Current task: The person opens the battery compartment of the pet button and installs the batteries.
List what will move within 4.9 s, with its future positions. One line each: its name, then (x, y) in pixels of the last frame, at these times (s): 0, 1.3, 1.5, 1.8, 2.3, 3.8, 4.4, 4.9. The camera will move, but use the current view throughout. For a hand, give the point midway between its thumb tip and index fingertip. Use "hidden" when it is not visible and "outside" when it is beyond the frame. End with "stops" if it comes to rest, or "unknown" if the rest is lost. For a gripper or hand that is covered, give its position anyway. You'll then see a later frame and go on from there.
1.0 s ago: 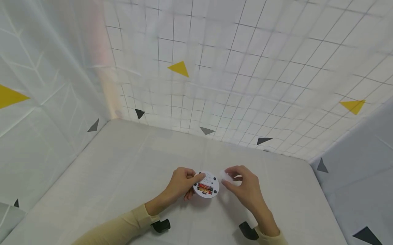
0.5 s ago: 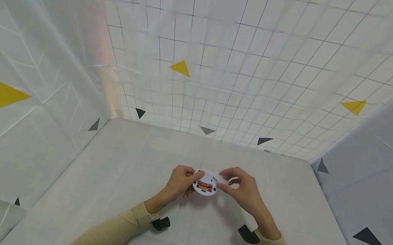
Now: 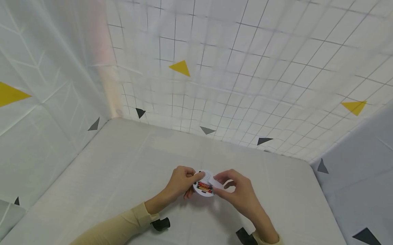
white battery cover: (216, 184) (207, 189) (206, 189) (206, 189) (206, 188) stops
right hand: (218, 184) (209, 192) (208, 192) (208, 192) (208, 192) (210, 189) (210, 187) (211, 178)

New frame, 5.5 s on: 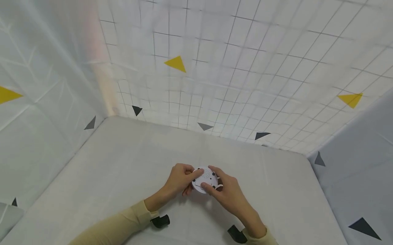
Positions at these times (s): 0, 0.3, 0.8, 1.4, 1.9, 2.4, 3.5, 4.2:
right hand: (208, 176) (208, 177) (208, 177) (211, 175) (215, 175) (216, 172) (211, 174) (209, 177)

